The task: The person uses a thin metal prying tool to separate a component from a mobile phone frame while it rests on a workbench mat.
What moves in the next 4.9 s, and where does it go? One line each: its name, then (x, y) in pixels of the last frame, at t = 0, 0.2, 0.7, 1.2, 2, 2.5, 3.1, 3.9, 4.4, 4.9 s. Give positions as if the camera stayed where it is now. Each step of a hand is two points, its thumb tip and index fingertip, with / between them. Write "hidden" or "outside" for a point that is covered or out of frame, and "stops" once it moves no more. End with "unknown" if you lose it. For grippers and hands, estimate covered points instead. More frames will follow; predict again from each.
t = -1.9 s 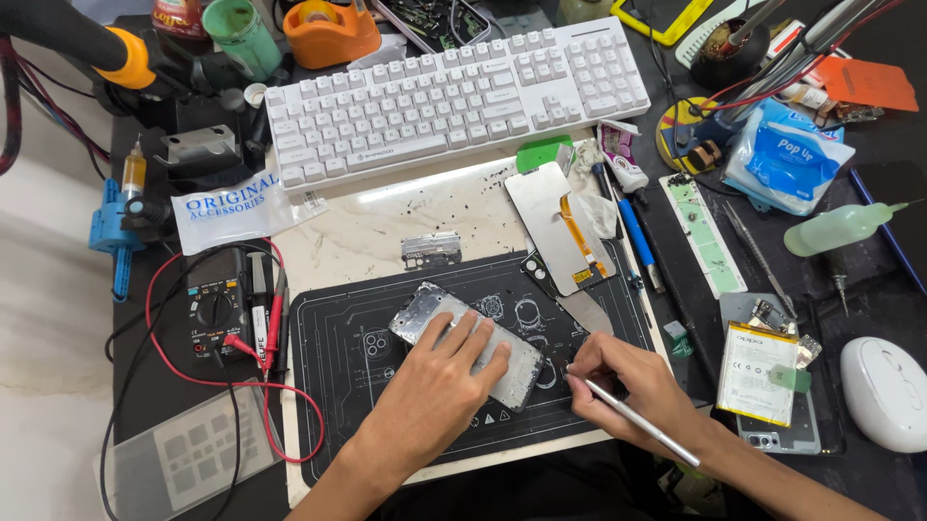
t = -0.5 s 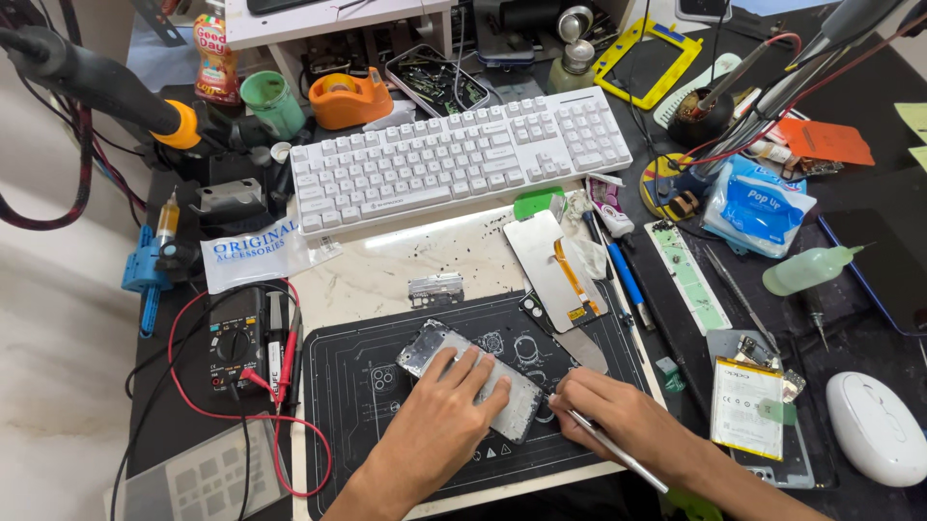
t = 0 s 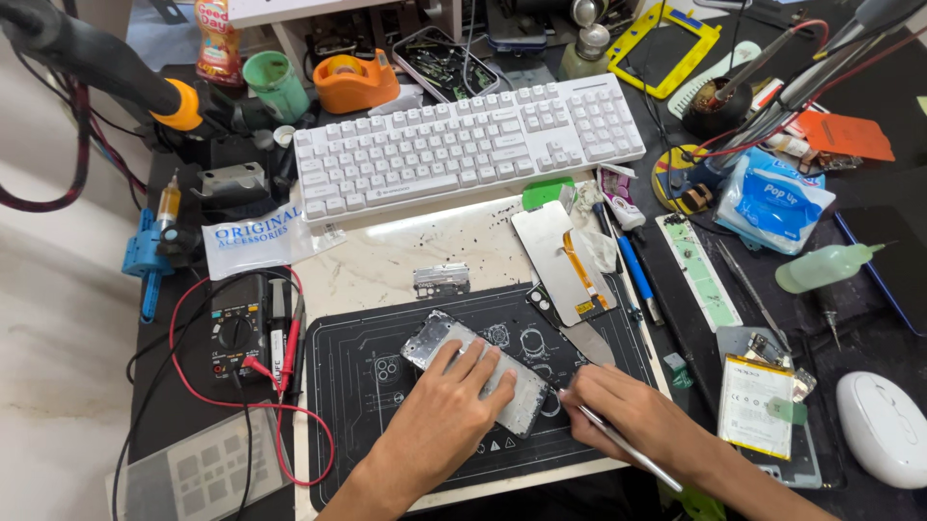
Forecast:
thin silver metal blade tool: (617, 440) (620, 442) (614, 439) (611, 440) (604, 437) (600, 430) (604, 432) (596, 427) (596, 422) (588, 420)
right hand: (575, 422)/(575, 405) (576, 419)/(575, 403) (573, 419)/(575, 404) (568, 418)/(568, 405) (563, 415)/(561, 401) (561, 414)/(561, 398) (557, 409)/(558, 396) (550, 408)/(549, 393) stops

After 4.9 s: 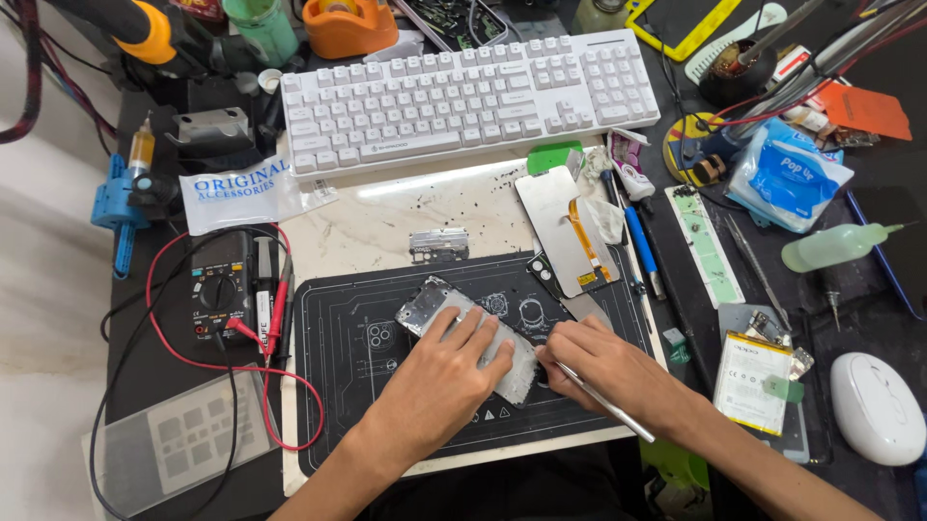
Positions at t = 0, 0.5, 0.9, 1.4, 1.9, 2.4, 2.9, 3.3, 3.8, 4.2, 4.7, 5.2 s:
right hand: (552, 379)/(552, 364) (552, 382)/(552, 367) (544, 364)/(547, 349) (567, 374)/(562, 349) (571, 370)/(570, 347) (565, 387)/(573, 369) (560, 385)/(566, 367) (544, 375)/(549, 356) (564, 381)/(569, 363) (556, 388)/(553, 366) (555, 380)/(556, 367) (557, 379)/(551, 362)

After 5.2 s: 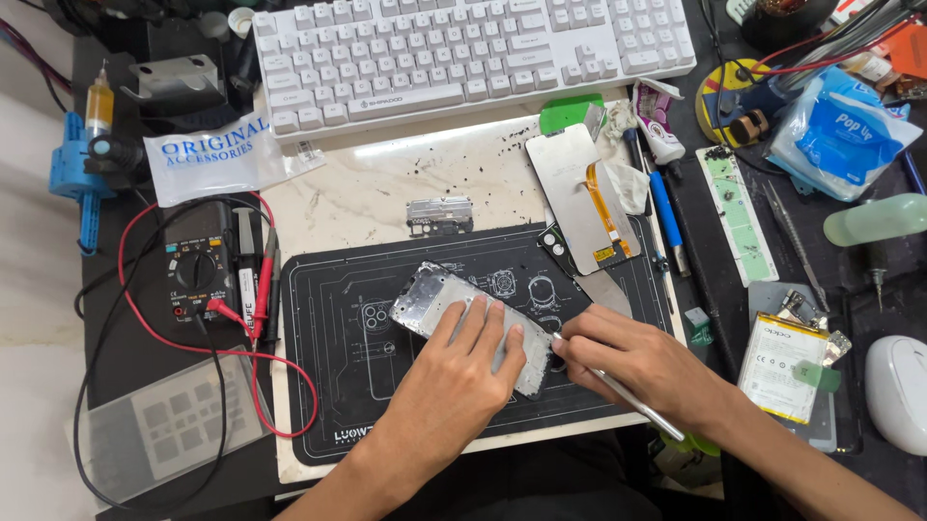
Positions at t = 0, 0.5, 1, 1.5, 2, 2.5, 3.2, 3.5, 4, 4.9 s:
thin silver metal blade tool: (616, 386) (615, 388) (611, 384) (609, 384) (608, 383) (595, 380) (595, 374) stops

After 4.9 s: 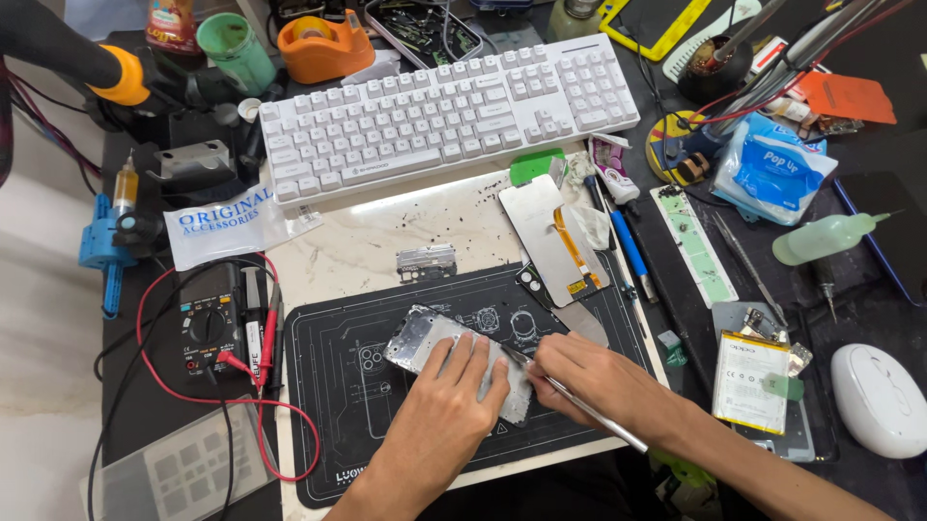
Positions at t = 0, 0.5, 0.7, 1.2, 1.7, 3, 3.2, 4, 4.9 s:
thin silver metal blade tool: (575, 399) (574, 402) (584, 402) (606, 411) (613, 424) (618, 435) (618, 433) (605, 423) (601, 423)
silver phone frame: (459, 363) (460, 363) (460, 365) (478, 378) stops
left hand: (475, 402)/(497, 357) (480, 403)/(495, 357) (478, 404)/(496, 359) (499, 419)/(512, 373) stops
right hand: (540, 394)/(544, 377) (538, 391)/(541, 376) (542, 387)/(550, 372) (557, 397)/(564, 386) (565, 404)/(572, 390) (578, 427)/(585, 415) (572, 417)/(579, 407) (557, 401)/(562, 387) (561, 405)/(549, 384)

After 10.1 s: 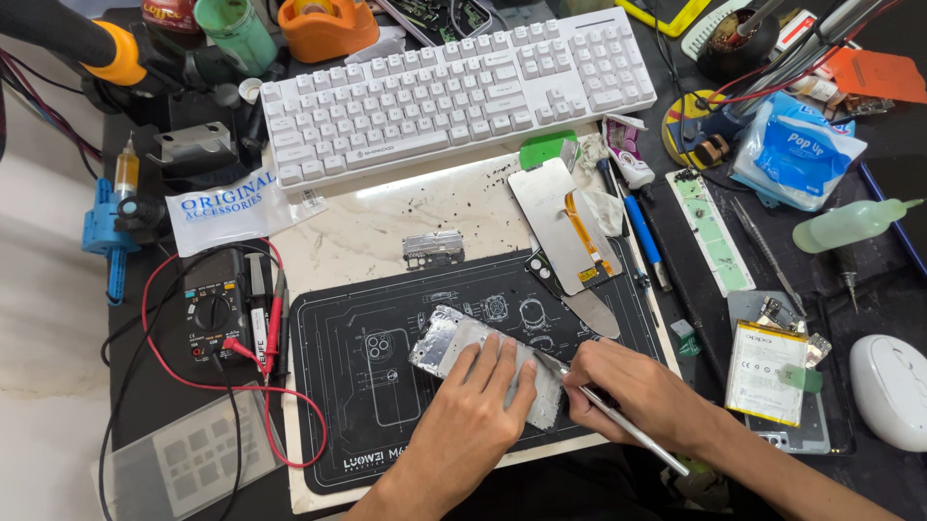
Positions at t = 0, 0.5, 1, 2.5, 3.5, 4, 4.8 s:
thin silver metal blade tool: (611, 414) (611, 413) (610, 408) (604, 406) (608, 399) (628, 357) (612, 372)
silver phone frame: (488, 366) (489, 366) (488, 366) (489, 368) (493, 370) (524, 368) (522, 366)
left hand: (506, 407)/(524, 361) (506, 408)/(525, 360) (506, 406)/(526, 362) (508, 405)/(527, 364) (512, 406)/(530, 368) (546, 424)/(560, 379) (544, 420)/(551, 377)
right hand: (573, 400)/(575, 383) (573, 400)/(577, 383) (570, 395)/(574, 380) (562, 396)/(572, 379) (563, 373)/(559, 352) (562, 355)/(558, 345) (563, 356)/(564, 347)

